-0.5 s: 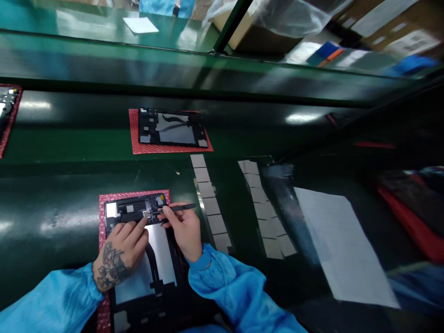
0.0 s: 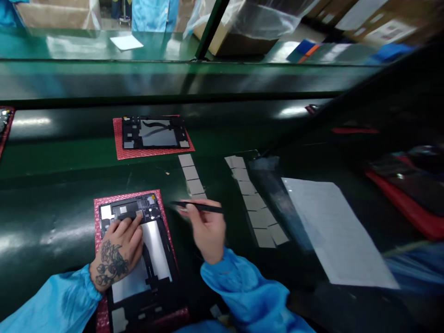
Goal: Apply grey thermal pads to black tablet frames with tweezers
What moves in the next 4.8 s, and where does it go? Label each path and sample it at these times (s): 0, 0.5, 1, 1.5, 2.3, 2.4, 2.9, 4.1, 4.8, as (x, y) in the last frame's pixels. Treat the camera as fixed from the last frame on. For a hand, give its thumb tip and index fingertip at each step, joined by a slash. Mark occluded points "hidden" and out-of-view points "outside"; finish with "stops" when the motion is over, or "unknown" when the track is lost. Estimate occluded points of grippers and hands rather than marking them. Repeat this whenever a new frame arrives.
black tweezers: (198, 206) (252, 234) (251, 236) (260, 214) (148, 206) (148, 206) (148, 205) (153, 203) (167, 267)
black tablet frame on pink bubble sleeve: (139, 261) (139, 261) (139, 261) (139, 261) (135, 263) (134, 263) (134, 263) (134, 263) (117, 280)
small grey thermal pad: hidden hidden hidden (222, 207) (123, 215) (123, 215) (123, 214) (123, 214) (110, 220)
left hand: (140, 238)/(142, 230) (214, 276)/(220, 246) (212, 271)/(220, 243) (210, 284)/(229, 260) (115, 228)/(121, 217) (115, 228)/(121, 217) (116, 228)/(121, 217) (122, 228)/(127, 215) (92, 278)/(91, 257)
right hand: (191, 206)/(195, 202) (243, 232)/(243, 231) (239, 235)/(239, 235) (248, 208)/(247, 209) (138, 204)/(144, 206) (138, 204)/(145, 206) (137, 204)/(145, 205) (143, 199)/(148, 202) (158, 265)/(165, 268)

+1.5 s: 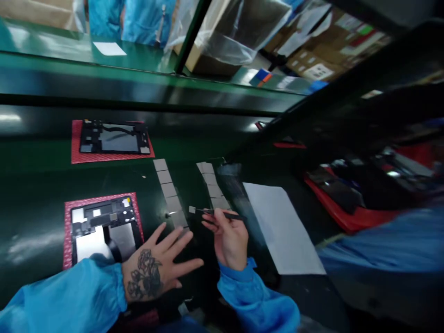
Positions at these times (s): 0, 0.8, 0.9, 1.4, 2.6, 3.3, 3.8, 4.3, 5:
black tweezers: (222, 216) (124, 209) (124, 209) (124, 209) (128, 206) (137, 270) hidden hidden (153, 198)
black tablet frame on pink bubble sleeve: (105, 245) (105, 268) (105, 268) (105, 268) (105, 268) (84, 286) (50, 303) (26, 181) outside
black tablet frame on pink bubble sleeve: (113, 140) (113, 140) (113, 140) (113, 140) (113, 140) (113, 140) (124, 140) (136, 141) (125, 178)
small grey thermal pad: hidden hidden hidden hidden hidden (100, 227) (78, 230) (47, 148) hidden
small grey thermal pad: (192, 210) (98, 219) (98, 219) (98, 218) (98, 217) (83, 224) (59, 228) (30, 143) hidden
left hand: (179, 284)/(196, 259) (89, 232)/(96, 221) (89, 232)/(96, 221) (90, 232)/(96, 221) (97, 232)/(102, 219) (58, 287)/(61, 264) (44, 272)/(50, 254) (17, 166)/(18, 159) (75, 191)/(85, 195)
right hand: (212, 210)/(213, 211) (113, 207)/(121, 210) (113, 207)/(121, 210) (113, 207)/(121, 209) (119, 202)/(124, 205) (128, 267)/(136, 271) unknown

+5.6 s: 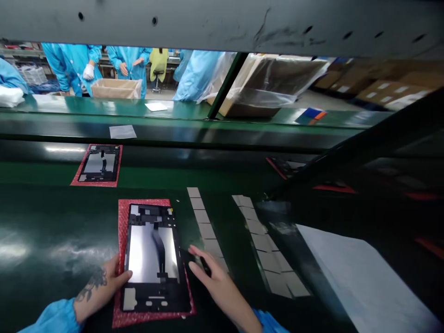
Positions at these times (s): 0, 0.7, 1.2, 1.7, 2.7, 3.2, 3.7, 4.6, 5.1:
black tweezers: (204, 265) (187, 244) (194, 257) (226, 251) (268, 270) (260, 274) (253, 278) (190, 212) (186, 215)
strip of grey thermal pads: (205, 227) (205, 227) (205, 227) (205, 227) (205, 227) (205, 227) (217, 226) (206, 217) (206, 217)
black tablet frame on pink bubble sleeve: (153, 259) (152, 255) (151, 253) (165, 232) stops
small grey thermal pad: hidden hidden hidden hidden hidden hidden (231, 266) (166, 209) (163, 210)
left hand: (132, 269)/(129, 266) (126, 231)/(126, 217) (126, 239)/(121, 226) (127, 228)/(124, 215) (212, 298)/(220, 271) (217, 307)/(226, 279) (220, 310)/(226, 282) (163, 232)/(165, 229) (164, 233)/(166, 228)
right hand: (192, 261)/(188, 249) (177, 239)/(172, 235) (182, 253)/(179, 246) (213, 240)/(198, 242) (259, 267)/(256, 267) (248, 270)/(248, 271) (242, 271)/(244, 275) (180, 206)/(185, 210) (178, 208)/(183, 213)

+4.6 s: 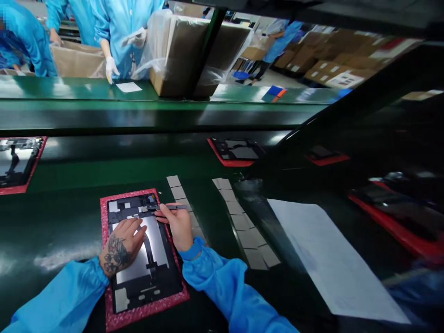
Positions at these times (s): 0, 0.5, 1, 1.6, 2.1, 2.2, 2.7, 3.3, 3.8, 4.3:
black tweezers: (170, 208) (167, 211) (166, 210) (215, 212) (242, 245) (242, 245) (248, 254) (171, 202) (150, 200) (151, 201)
small grey thermal pad: hidden hidden hidden hidden hidden hidden (217, 246) (142, 208) (129, 208) (129, 208)
left hand: (144, 234)/(146, 230) (145, 235)/(148, 228) (145, 235)/(148, 227) (145, 230)/(147, 218) (206, 286)/(212, 256) (206, 283)/(213, 255) (203, 281)/(213, 256) (128, 217)/(131, 208) stops
right hand: (159, 203)/(165, 206) (157, 206)/(163, 209) (156, 205)/(162, 209) (207, 209)/(213, 207) (237, 242)/(238, 242) (236, 243)/(238, 244) (236, 253)/(239, 252) (167, 197)/(170, 200) (143, 197)/(149, 201) (143, 197)/(148, 201)

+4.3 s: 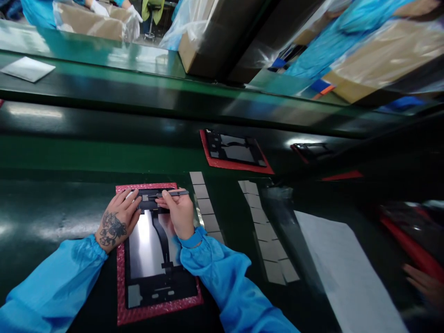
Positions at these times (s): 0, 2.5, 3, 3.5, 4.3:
black tweezers: (171, 194) hidden (272, 295) (228, 278) hidden
black tablet frame on pink bubble sleeve: (236, 151) (200, 147) (166, 255) (165, 267) (157, 255)
left hand: (139, 209)/(143, 198) (189, 171)/(192, 179) (152, 256)/(148, 237) (150, 268)/(151, 254) (133, 269)/(124, 260)
right hand: (163, 189)/(167, 194) (218, 148)/(229, 155) (230, 289)/(237, 304) (207, 278)/(210, 279) (189, 271)/(195, 280)

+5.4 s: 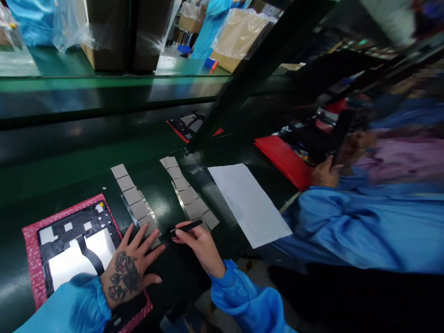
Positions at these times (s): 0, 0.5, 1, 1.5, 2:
black tweezers: (187, 227) (184, 232) (190, 217) (112, 215) (116, 217)
small grey thermal pad: hidden (162, 239) (164, 220) (86, 234) (88, 234)
left hand: (162, 282)/(165, 248) (162, 281)/(166, 249) (160, 284)/(167, 252) (87, 260)/(92, 251) (90, 260)/(93, 251)
right hand: (177, 231)/(177, 227) (173, 235)/(176, 232) (181, 214)/(186, 213) (97, 218)/(112, 213) (101, 219)/(114, 216)

